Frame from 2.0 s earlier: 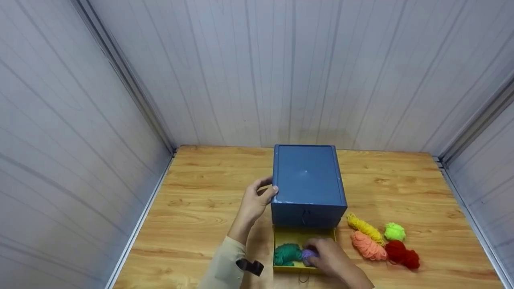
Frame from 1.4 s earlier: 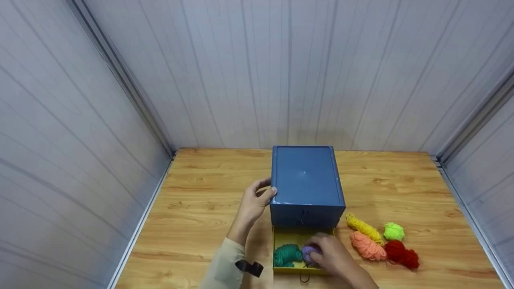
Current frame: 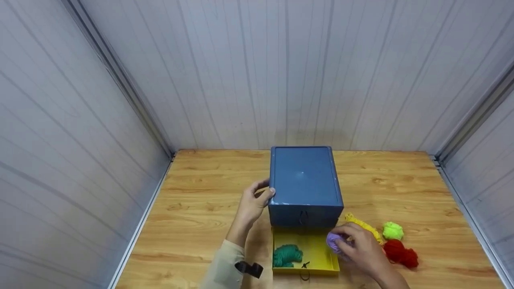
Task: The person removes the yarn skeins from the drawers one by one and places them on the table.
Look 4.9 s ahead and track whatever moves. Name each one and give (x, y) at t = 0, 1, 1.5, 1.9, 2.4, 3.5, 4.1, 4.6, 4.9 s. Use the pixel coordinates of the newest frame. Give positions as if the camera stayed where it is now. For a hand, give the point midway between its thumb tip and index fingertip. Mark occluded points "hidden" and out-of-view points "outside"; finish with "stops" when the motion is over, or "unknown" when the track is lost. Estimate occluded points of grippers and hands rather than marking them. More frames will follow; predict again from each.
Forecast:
purple yarn skein: (337, 242) (354, 255) (356, 259) (357, 261) (362, 262) stops
right hand: (329, 235) (347, 248) (349, 254) (349, 255) (345, 246) (316, 238) (302, 244) (296, 248) (293, 251)

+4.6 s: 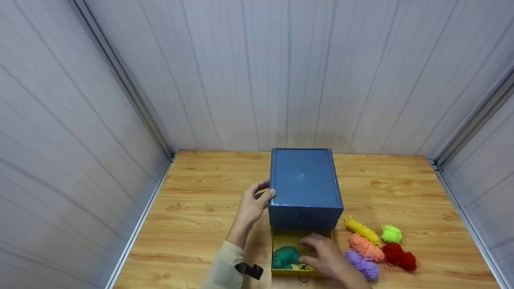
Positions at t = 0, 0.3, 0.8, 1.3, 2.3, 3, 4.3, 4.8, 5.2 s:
teal green yarn skein: (286, 257) (286, 257) (286, 257) (287, 257) (289, 256) (297, 253) (337, 237) (353, 242) (366, 244)
right hand: (295, 250) (292, 253) (288, 255) (287, 254) (292, 250) (301, 247) (341, 233) (359, 237) (373, 240)

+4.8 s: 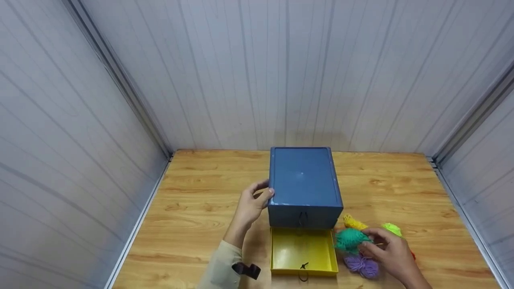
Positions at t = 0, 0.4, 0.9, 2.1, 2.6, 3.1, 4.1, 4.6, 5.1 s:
teal green yarn skein: (353, 240) (366, 243) (376, 250) hidden hidden (396, 272) stops
right hand: (359, 235) (373, 238) (384, 248) unknown

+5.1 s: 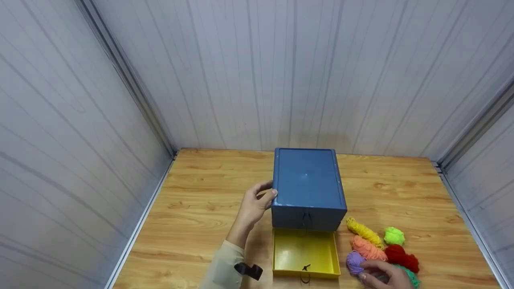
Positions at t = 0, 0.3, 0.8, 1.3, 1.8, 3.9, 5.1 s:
yellow plastic drawer: (306, 254) (306, 254) (306, 254) (306, 254) (306, 254) hidden (304, 238)
right hand: (357, 268) (352, 269) (341, 273) (332, 275) (323, 280) unknown

